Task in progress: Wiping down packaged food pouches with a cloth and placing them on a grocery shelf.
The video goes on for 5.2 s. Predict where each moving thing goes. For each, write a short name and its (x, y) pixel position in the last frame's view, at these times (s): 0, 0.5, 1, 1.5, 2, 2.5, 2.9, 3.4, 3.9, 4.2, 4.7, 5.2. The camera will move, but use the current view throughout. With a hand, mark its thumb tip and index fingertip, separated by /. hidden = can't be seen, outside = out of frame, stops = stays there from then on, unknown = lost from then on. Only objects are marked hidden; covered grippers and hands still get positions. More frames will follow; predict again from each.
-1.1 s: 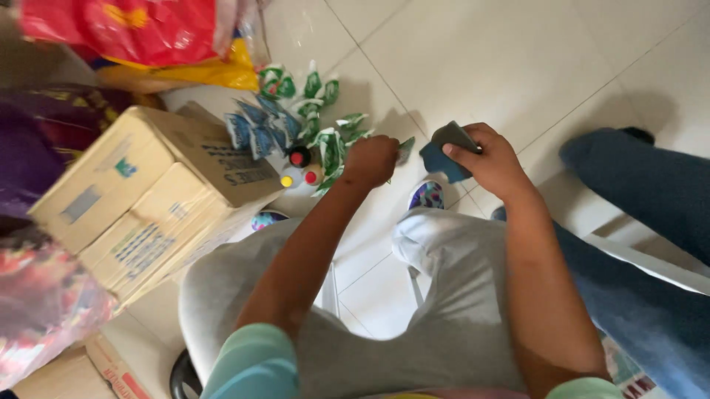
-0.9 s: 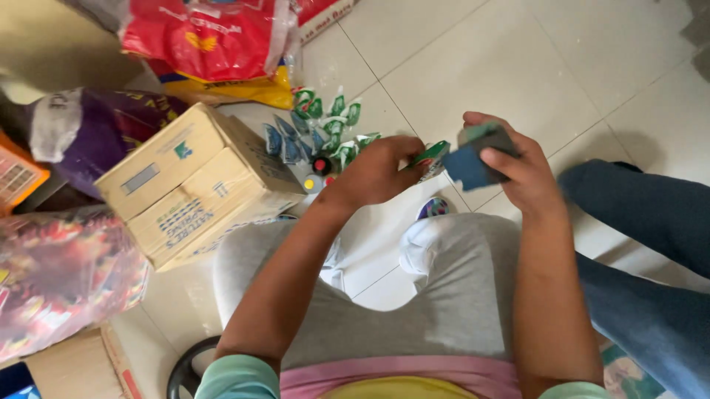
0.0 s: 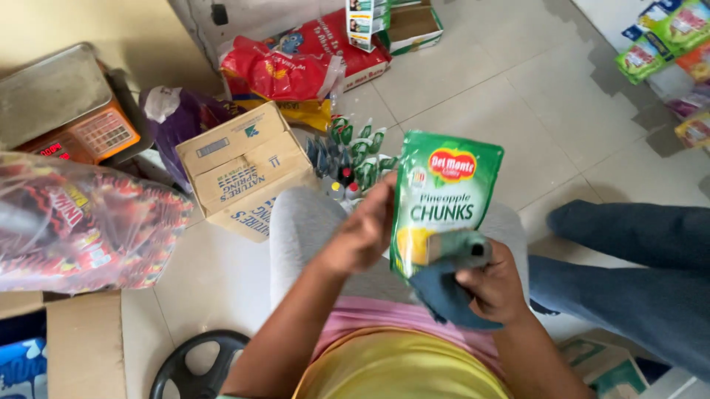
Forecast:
green Del Monte pineapple chunks pouch: (443, 205) (445, 218) (448, 224) (448, 233) (452, 243) (446, 250) (440, 249) (443, 260) (445, 264) (425, 234) (428, 228) (439, 233)
blue and grey-green wiping cloth: (449, 277) (596, 199) (446, 229) (439, 248) (475, 214) (480, 202) (485, 211) (480, 219) (487, 239) (444, 271) (467, 266) (479, 284)
left hand: (379, 219)/(416, 171) (423, 256)/(432, 192) (429, 255)/(438, 190) (418, 232)/(435, 194) (433, 287)/(447, 201) (433, 296)/(448, 204) (422, 294)/(439, 204) (424, 301)/(442, 214) (425, 297)/(447, 220) (413, 240)/(421, 209) (411, 227)/(425, 204) (421, 229)/(435, 211)
right hand: (458, 280)/(441, 252) (575, 204)/(597, 189) (450, 259)/(457, 205) (444, 275)/(448, 228) (480, 240)/(483, 214) (480, 230)/(485, 206) (484, 237)/(488, 218) (479, 240)/(486, 219) (482, 264)/(493, 250) (437, 289)/(452, 264) (461, 275)/(472, 255) (470, 293)/(479, 273)

